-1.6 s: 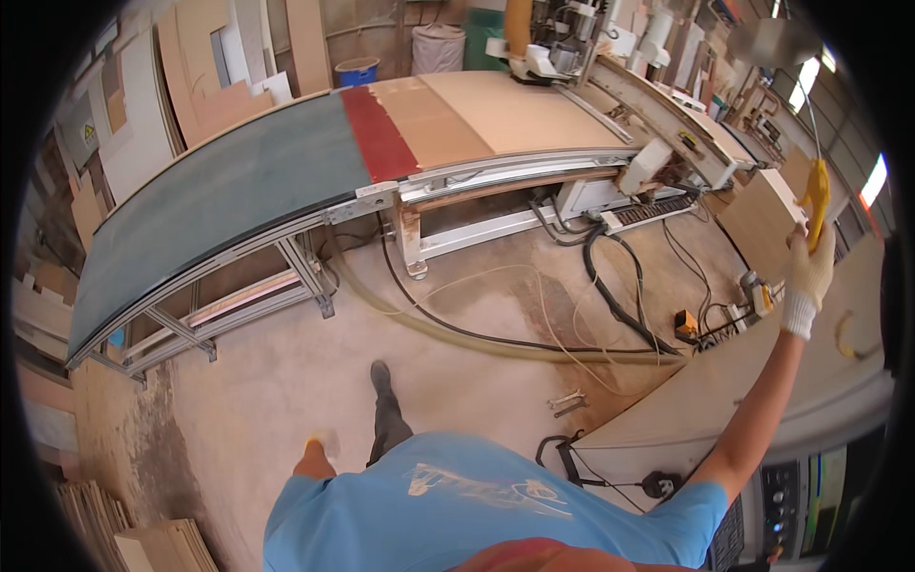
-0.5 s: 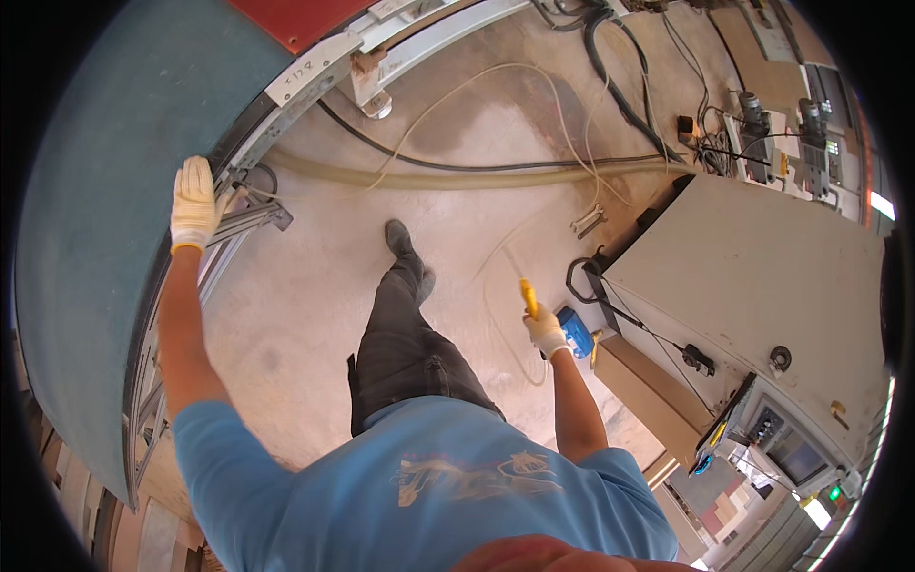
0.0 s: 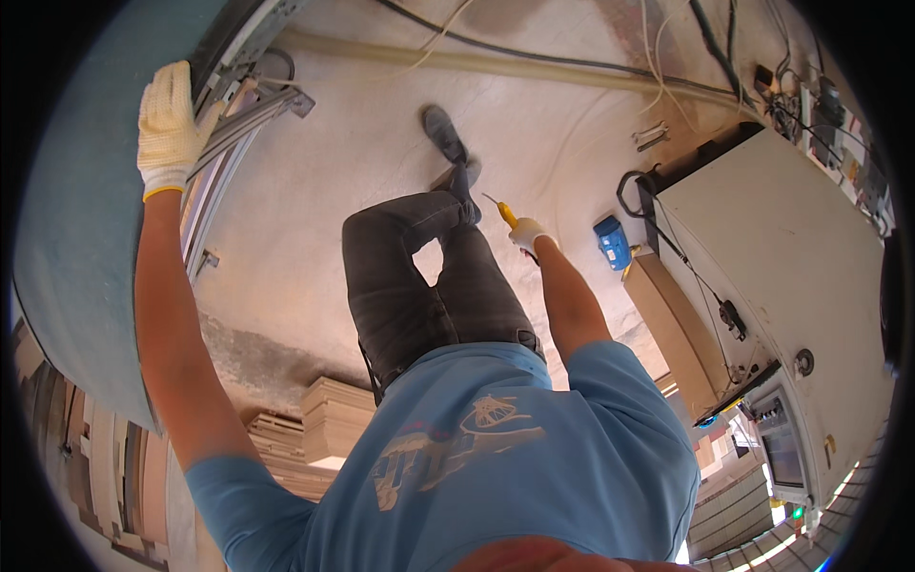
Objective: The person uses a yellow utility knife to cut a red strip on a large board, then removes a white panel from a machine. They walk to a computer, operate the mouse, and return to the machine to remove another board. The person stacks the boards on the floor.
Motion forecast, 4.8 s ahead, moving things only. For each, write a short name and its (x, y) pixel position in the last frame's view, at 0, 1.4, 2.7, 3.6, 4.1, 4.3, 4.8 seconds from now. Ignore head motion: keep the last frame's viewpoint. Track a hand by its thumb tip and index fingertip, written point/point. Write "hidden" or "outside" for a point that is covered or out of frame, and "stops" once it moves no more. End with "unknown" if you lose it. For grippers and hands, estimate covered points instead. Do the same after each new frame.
yellow air blow gun: (508, 214) (506, 249) (618, 170) (578, 244) outside hidden (604, 324)
left hand: (211, 94)/(187, 60) (200, 108)/(158, 79) (642, 184)/(628, 175) (612, 272)/(561, 262) outside unknown
right hand: (510, 237)/(512, 240) (512, 271)/(510, 265) (703, 248)/(714, 197) (834, 128)/(809, 97) (573, 208)/(571, 199) (521, 301)/(522, 298) (559, 322)/(548, 299)

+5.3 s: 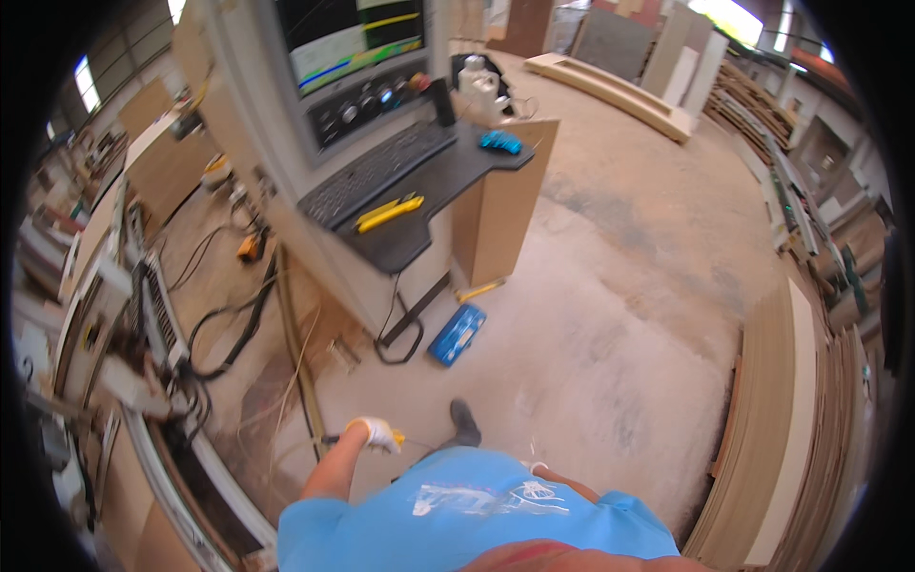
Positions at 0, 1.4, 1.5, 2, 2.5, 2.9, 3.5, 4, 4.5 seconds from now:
yellow air blow gun: (395, 438) (496, 350) (496, 351) (466, 398) (479, 365) (441, 386) (424, 422) (373, 430) (282, 351)
blue and black computer mouse: (500, 142) (481, 142) (481, 144) (483, 149) (484, 151) (499, 143) stops
left hand: (398, 455)/(388, 452) (504, 353)/(497, 367) (506, 351)/(495, 364) (480, 404)/(475, 412) (492, 363)/(479, 373) (443, 373)/(440, 382) (390, 434)/(405, 426) (359, 521)/(363, 516) (335, 504)/(342, 502)
right hand: (505, 473)/(509, 469) (480, 149)/(476, 131) (480, 154)/(476, 136) (486, 161)/(476, 148) (488, 164)/(477, 147) (524, 158)/(521, 150) (442, 413)/(415, 413) (381, 420)/(377, 418) (289, 358)/(294, 356)

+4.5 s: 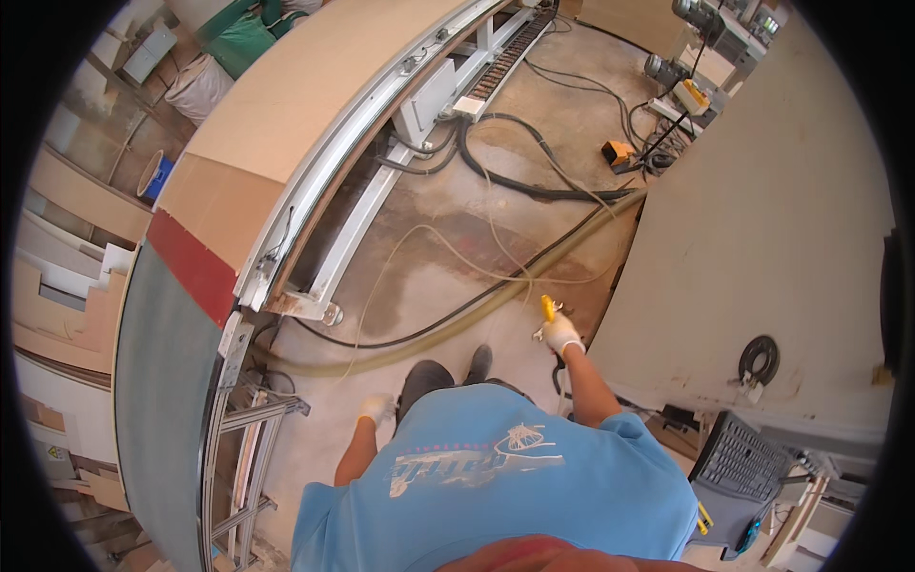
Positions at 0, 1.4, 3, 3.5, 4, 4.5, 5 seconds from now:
yellow air blow gun: (549, 309) (573, 155) (585, 41) (582, 15) outside outside outside
left hand: (394, 396)/(398, 401) (437, 167)/(434, 169) (528, 30)/(528, 32) (513, 8)/(514, 12) (541, 26)/(545, 29) (540, 25)/(543, 25) (552, 46)/(557, 47)
right hand: (545, 324)/(547, 323) (568, 156)/(567, 164) (585, 41)/(584, 45) (585, 15)/(581, 17) outside outside outside

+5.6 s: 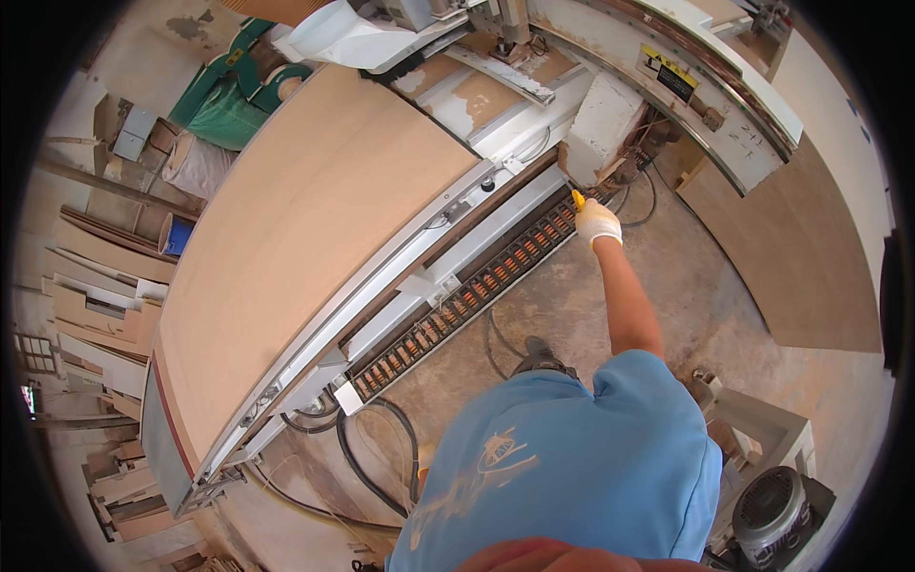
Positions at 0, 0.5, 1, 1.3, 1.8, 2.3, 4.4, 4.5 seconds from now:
yellow air blow gun: (579, 202) (575, 231) (485, 323) (421, 326) (331, 367) (348, 369) (725, 359) (759, 348)
left hand: (435, 434)/(441, 434) (450, 440)/(455, 443) (461, 504)/(468, 507) (470, 525)/(478, 522) (477, 549)/(480, 548) outside (491, 478)/(497, 477) (486, 471)/(493, 471)
right hand: (582, 214)/(588, 211) (576, 245)/(580, 246) (496, 337)/(492, 333) (429, 341)/(430, 331) (342, 376)/(344, 369) (359, 377)/(362, 372) (714, 382)/(721, 364) (743, 373)/(752, 358)

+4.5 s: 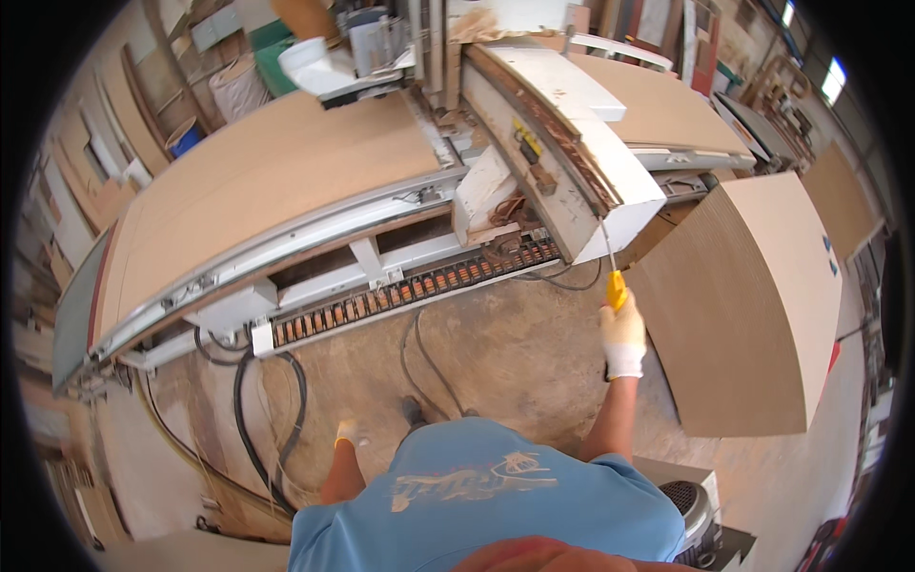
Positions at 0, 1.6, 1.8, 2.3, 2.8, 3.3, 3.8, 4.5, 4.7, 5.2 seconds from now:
yellow air blow gun: (616, 290) (650, 234) (640, 224) (639, 219) (620, 197) (593, 182) (524, 185) (562, 186) (539, 189) (516, 189)
left hand: (363, 418)/(369, 421) (464, 319)/(456, 320) (537, 248)/(505, 247) (628, 198)/(618, 191) (626, 198)/(615, 194) (618, 203)/(605, 201) (617, 206)/(597, 207) (586, 225)/(572, 236) (576, 230)/(561, 242) (552, 227)/(539, 234)
right hand: (603, 308)/(612, 301) (651, 239)/(651, 243) (640, 228)/(641, 231) (640, 223)/(640, 225) (622, 202)/(622, 203) (595, 187)/(595, 187) (531, 187)/(528, 188) (562, 189)/(563, 188) (541, 192)/(539, 189) (522, 193)/(517, 190)

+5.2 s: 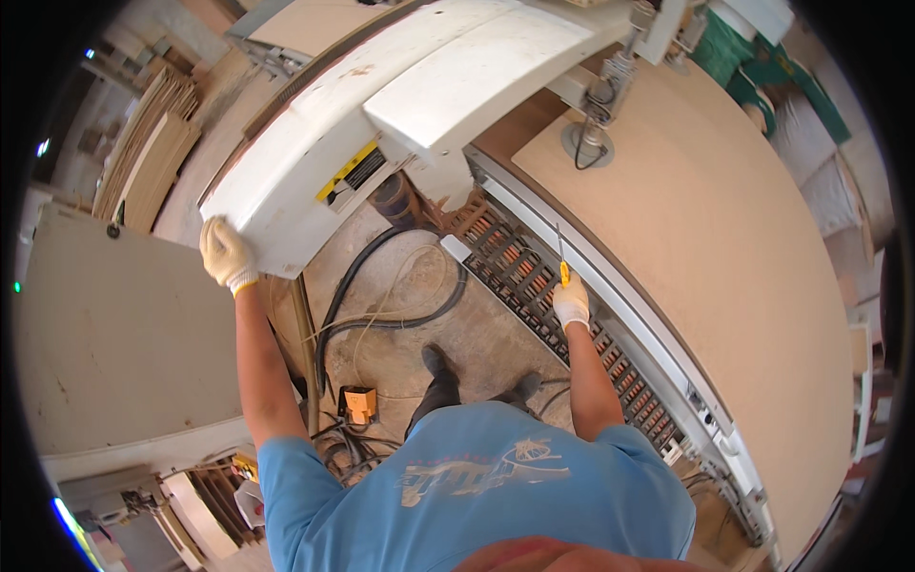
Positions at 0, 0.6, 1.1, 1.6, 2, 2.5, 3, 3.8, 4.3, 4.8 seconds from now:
yellow air blow gun: (565, 273) (589, 304) (548, 242) (515, 198) (549, 220) (510, 224) (478, 226) (489, 202) (500, 187) (428, 259)
left hand: (219, 224)/(222, 218) (258, 204)/(255, 197) (254, 201)/(254, 193) (249, 208)/(248, 199) (257, 201)/(254, 194) (295, 203)/(285, 191) (281, 192)/(266, 181) (270, 202)/(250, 190) (277, 193)/(256, 181) (270, 212)/(274, 205)
right hand: (559, 285)/(568, 277) (578, 315)/(588, 309) (542, 253)/(551, 245) (511, 208)/(520, 200) (541, 229)/(552, 223) (502, 236)/(515, 228) (471, 235)/(482, 234) (480, 207)/(493, 204) (489, 195)/(500, 192) (416, 249)/(427, 255)

